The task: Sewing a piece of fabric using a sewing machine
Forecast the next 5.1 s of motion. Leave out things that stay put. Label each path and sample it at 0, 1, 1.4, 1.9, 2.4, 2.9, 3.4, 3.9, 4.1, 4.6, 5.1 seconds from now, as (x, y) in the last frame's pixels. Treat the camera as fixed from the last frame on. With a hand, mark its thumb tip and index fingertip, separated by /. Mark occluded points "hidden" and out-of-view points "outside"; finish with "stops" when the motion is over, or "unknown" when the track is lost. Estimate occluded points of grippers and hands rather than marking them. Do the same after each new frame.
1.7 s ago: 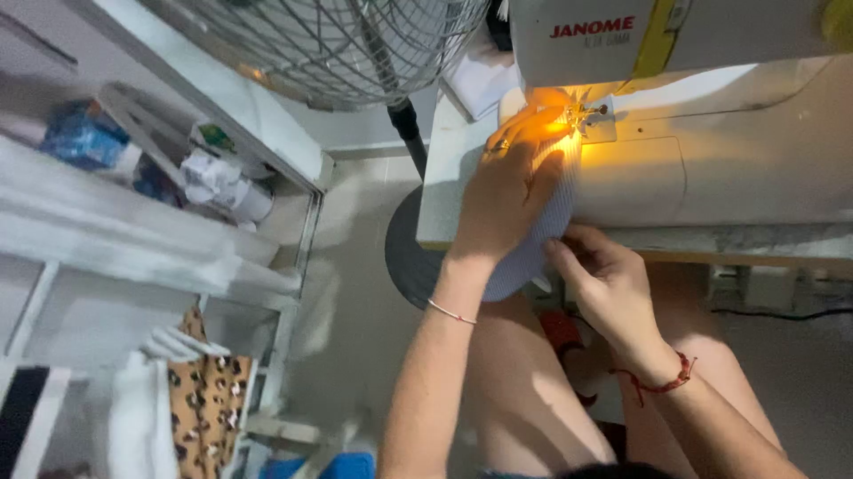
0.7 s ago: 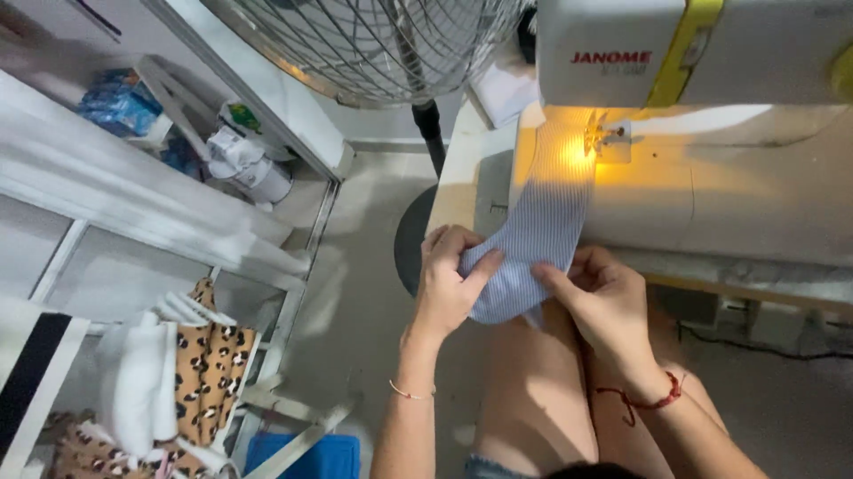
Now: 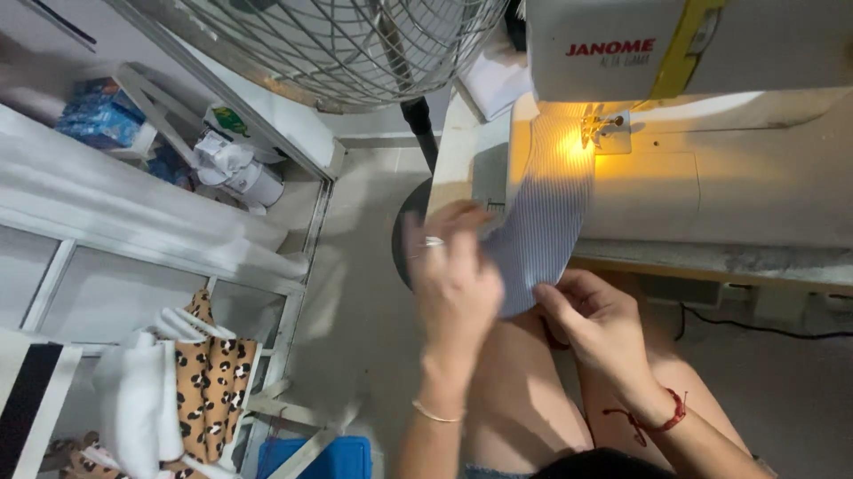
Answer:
blue and white striped fabric piece: (546, 220) (539, 209) (535, 210) (537, 202) (535, 197) (534, 191) (528, 182) stops
left hand: (480, 251)/(490, 215) (550, 154)/(536, 194) (537, 156)/(546, 145) (540, 152)/(536, 109) (531, 147)/(524, 97) (522, 135)/(510, 85) (512, 108)/(497, 79) (512, 118)/(494, 80) (502, 119)/(495, 105) (535, 172)/(541, 140) (538, 164)/(537, 121)
right hand: (538, 291)/(537, 282) (527, 302)/(530, 294) (529, 298)/(529, 293) (540, 290)/(540, 281) (543, 279)/(543, 269) (547, 266)/(550, 260) (546, 253)/(548, 247) (551, 244)/(550, 241) (549, 242)/(549, 242) (534, 269)/(537, 262) (532, 280)/(539, 272)

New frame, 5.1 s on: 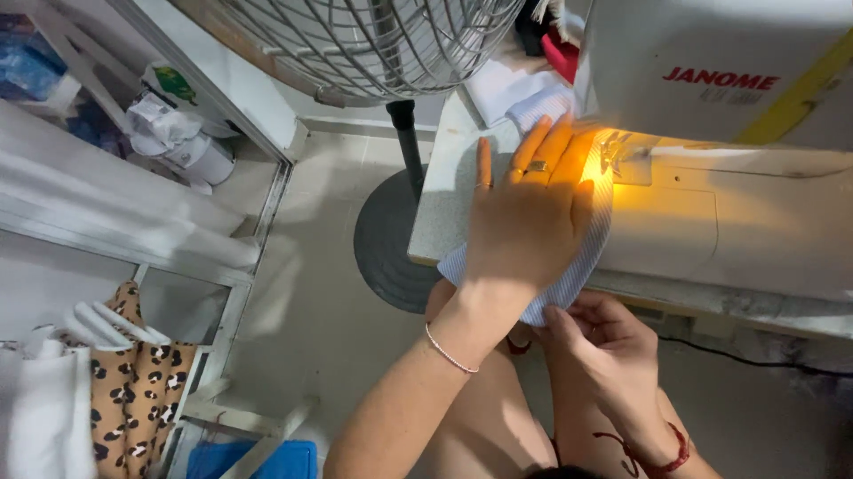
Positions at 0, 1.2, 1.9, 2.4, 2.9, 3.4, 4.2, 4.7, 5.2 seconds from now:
blue and white striped fabric piece: (557, 208) (552, 200) (541, 188) (541, 185) (544, 183) (541, 177) (538, 171) (531, 160) (527, 156)
left hand: (583, 188)/(584, 137) (563, 150)/(565, 98) (550, 142)/(547, 93) (544, 137)/(541, 86) (535, 131)/(535, 118) (531, 120)/(512, 98) (587, 189)/(588, 134) (579, 180)/(546, 222) (572, 157)/(565, 101)
right hand: (551, 313)/(557, 304) (561, 294)/(567, 284) (569, 286)/(570, 272) (581, 275)/(574, 266) (589, 261)/(586, 253) (593, 263)/(594, 252) (608, 263)/(598, 244) (601, 268)/(597, 231) (597, 270)/(600, 216)

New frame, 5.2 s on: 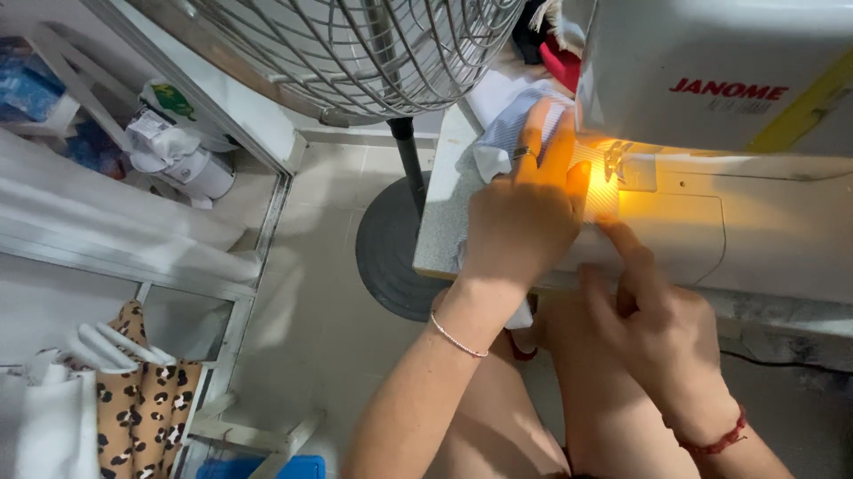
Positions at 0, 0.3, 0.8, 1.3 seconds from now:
left hand: (576, 168)/(567, 112) (571, 155)/(570, 121) (564, 159)/(567, 135) (568, 151)/(541, 101)
right hand: (606, 280)/(607, 225) (596, 286)/(609, 216) (591, 281)/(614, 200) (589, 284)/(623, 196)

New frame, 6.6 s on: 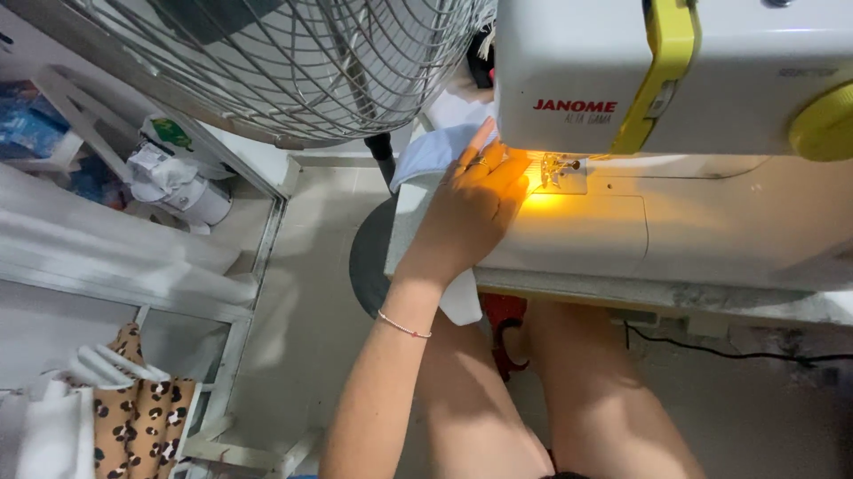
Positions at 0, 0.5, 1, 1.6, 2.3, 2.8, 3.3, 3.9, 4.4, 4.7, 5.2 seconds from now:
blue and white striped fabric piece: (460, 162) (460, 163) (475, 180) (494, 221) (487, 230) (482, 223) (490, 231) (500, 236) stops
left hand: (510, 178)/(513, 192) (504, 213)/(517, 189) (463, 262)/(501, 218) (537, 273)/(536, 273) (535, 221)/(519, 210) (528, 219)/(518, 210) (503, 298)/(490, 294) (495, 299)/(469, 310) (461, 299)/(453, 311) (468, 344)/(445, 354) (441, 361)/(432, 339)

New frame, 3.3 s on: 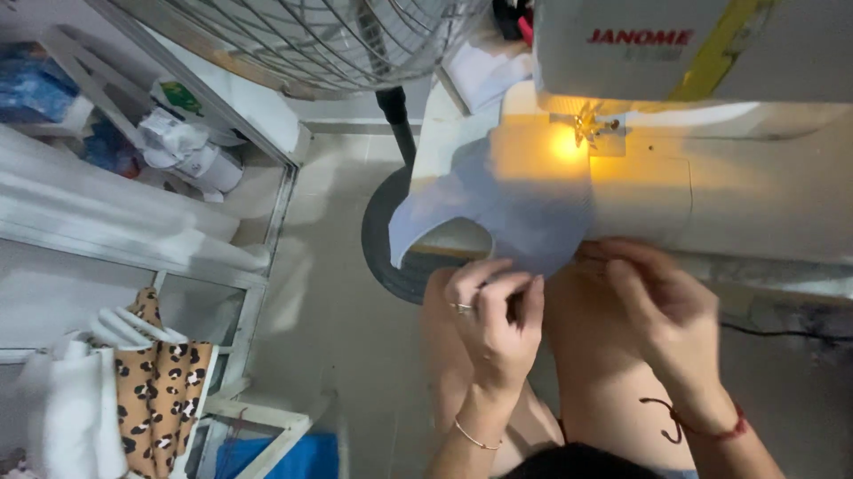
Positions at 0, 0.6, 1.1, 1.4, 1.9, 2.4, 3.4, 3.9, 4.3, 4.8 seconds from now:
left hand: (531, 272)/(517, 267) (519, 273)/(490, 284) (481, 272)/(472, 285) (486, 319)/(461, 328) (456, 336)/(447, 313) (493, 325)/(500, 307) (465, 306)/(448, 307) (550, 174)/(546, 163) (553, 174)/(546, 161) (545, 169)/(536, 179)
right hand: (615, 263)/(601, 245) (551, 267)/(562, 250) (537, 276)/(545, 268) (519, 295)/(523, 282) (519, 316)/(518, 294) (523, 317)/(525, 299) (541, 275)/(541, 276) (530, 293)/(532, 291) (536, 291)/(539, 287) (541, 286)/(543, 282)

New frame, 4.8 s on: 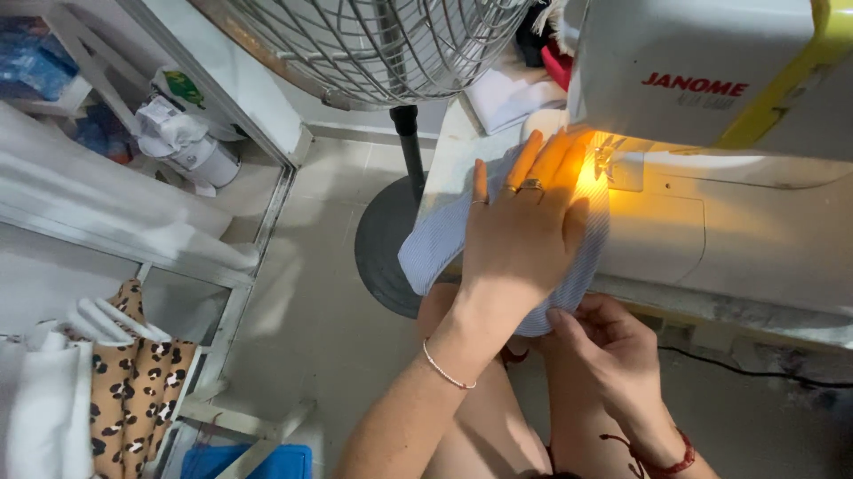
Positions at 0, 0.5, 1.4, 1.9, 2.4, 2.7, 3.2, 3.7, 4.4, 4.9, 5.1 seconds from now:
blue and white striped fabric piece: (530, 226) (530, 223) (529, 226) (518, 219) (520, 219) (518, 217) (524, 220) (524, 215) (525, 214) (532, 208) (540, 206)
left hand: (579, 202)/(565, 209) (569, 192)/(572, 131) (541, 184)/(557, 117) (579, 195)/(588, 152) (575, 188)/(583, 133) (566, 183)/(580, 131) (566, 149)/(561, 107) (559, 134)/(557, 93) (549, 131)/(536, 124) (545, 123)/(531, 135) (548, 142)/(539, 85)
right hand: (557, 315)/(559, 311) (556, 310)/(559, 311) (547, 310)/(549, 302) (524, 320)/(535, 317) (539, 316)/(542, 309) (543, 311)/(546, 307) (545, 308)/(545, 299) (548, 301)/(544, 295) (565, 291)/(562, 284) (579, 283)/(581, 265) (588, 285)/(610, 274)

